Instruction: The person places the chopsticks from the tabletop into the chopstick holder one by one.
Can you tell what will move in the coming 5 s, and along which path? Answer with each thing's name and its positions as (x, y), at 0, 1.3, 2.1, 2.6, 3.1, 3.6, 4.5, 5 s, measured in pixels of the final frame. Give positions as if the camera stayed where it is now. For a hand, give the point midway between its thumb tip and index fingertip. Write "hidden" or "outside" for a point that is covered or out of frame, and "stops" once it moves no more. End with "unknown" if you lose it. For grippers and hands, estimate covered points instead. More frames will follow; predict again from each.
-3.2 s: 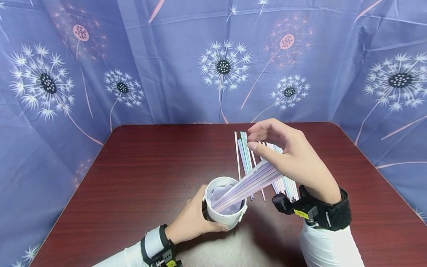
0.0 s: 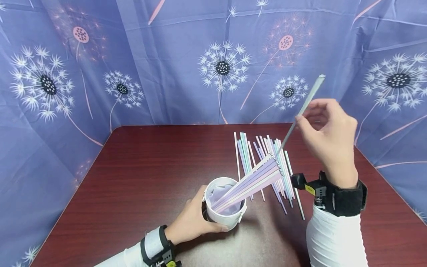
pale green chopstick: (299, 117) (244, 182) (244, 182) (244, 182) (244, 182) (244, 182) (244, 182) hidden
pale green chopstick: (295, 185) (295, 185) (295, 185) (295, 185) (295, 185) (296, 184) (308, 123) (263, 163)
right hand: (306, 112) (246, 150) (284, 124) (295, 144) (296, 164) (298, 166) (318, 116) (282, 146)

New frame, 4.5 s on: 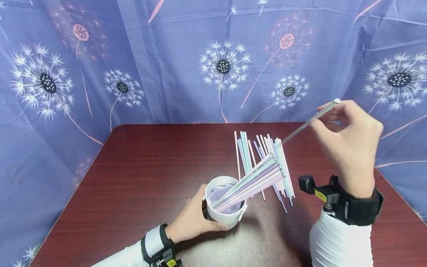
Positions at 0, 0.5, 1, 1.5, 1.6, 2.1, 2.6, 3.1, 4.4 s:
pale green chopstick: (309, 122) (264, 162) (235, 171) (244, 178) (244, 178) hidden hidden hidden hidden
pink chopstick: hidden hidden hidden hidden hidden hidden hidden (295, 143) (239, 158)
right hand: (320, 115) (283, 145) (247, 155) (269, 135) (279, 127) (290, 152) unknown

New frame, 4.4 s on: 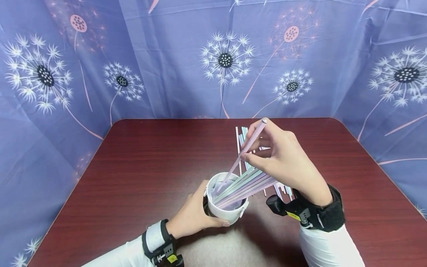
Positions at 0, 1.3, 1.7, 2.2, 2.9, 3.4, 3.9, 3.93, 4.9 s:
pink chopstick: (242, 154) (244, 175) (244, 175) (244, 175) (244, 175) (244, 175) (244, 175) (244, 175) hidden
pink chopstick: (290, 168) (290, 168) (290, 168) (290, 168) (290, 168) (293, 158) (303, 138) (303, 136) (255, 151)
right hand: (248, 149) (292, 113) (296, 120) (289, 142) (289, 154) (294, 148) (306, 118) (308, 116) (266, 138)

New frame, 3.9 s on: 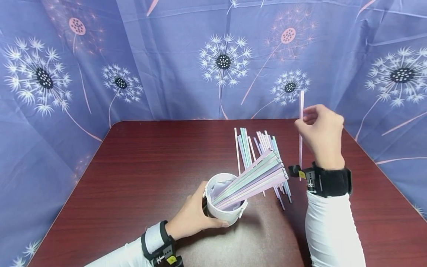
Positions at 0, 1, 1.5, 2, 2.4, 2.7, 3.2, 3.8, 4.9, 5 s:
pink chopstick: (301, 136) (253, 152) (239, 155) (242, 174) (242, 174) (242, 174) (242, 174) (242, 174) hidden hidden
pale green chopstick: hidden hidden hidden hidden hidden hidden hidden (286, 173) (276, 169) (275, 168)
right hand: (305, 116) (263, 138) (248, 149) (253, 138) (284, 115) (286, 130) (283, 153) (285, 159) unknown

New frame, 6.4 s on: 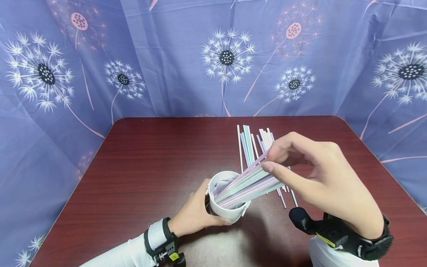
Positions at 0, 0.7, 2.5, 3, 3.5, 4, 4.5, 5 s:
light blue chopstick: (289, 182) (289, 182) (292, 167) (301, 140) (343, 114) (260, 160) (231, 181) (257, 198)
right hand: (270, 167) (298, 117) (293, 154) (302, 126) (359, 109) (279, 149) (243, 161) (273, 144)

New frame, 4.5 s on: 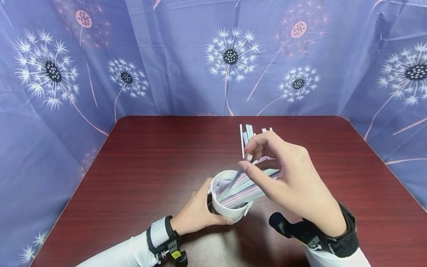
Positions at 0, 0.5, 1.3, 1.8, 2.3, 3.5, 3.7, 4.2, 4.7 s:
light blue chopstick: (235, 180) (261, 198) (261, 198) (261, 198) (261, 198) (261, 198) (261, 198) (261, 198) hidden
lavender chopstick: hidden hidden hidden hidden (287, 170) (317, 147) (314, 149) (264, 159) (258, 193)
right hand: (248, 161) (279, 143) (287, 134) (280, 151) (284, 152) (320, 132) (321, 142) (268, 158) (271, 159)

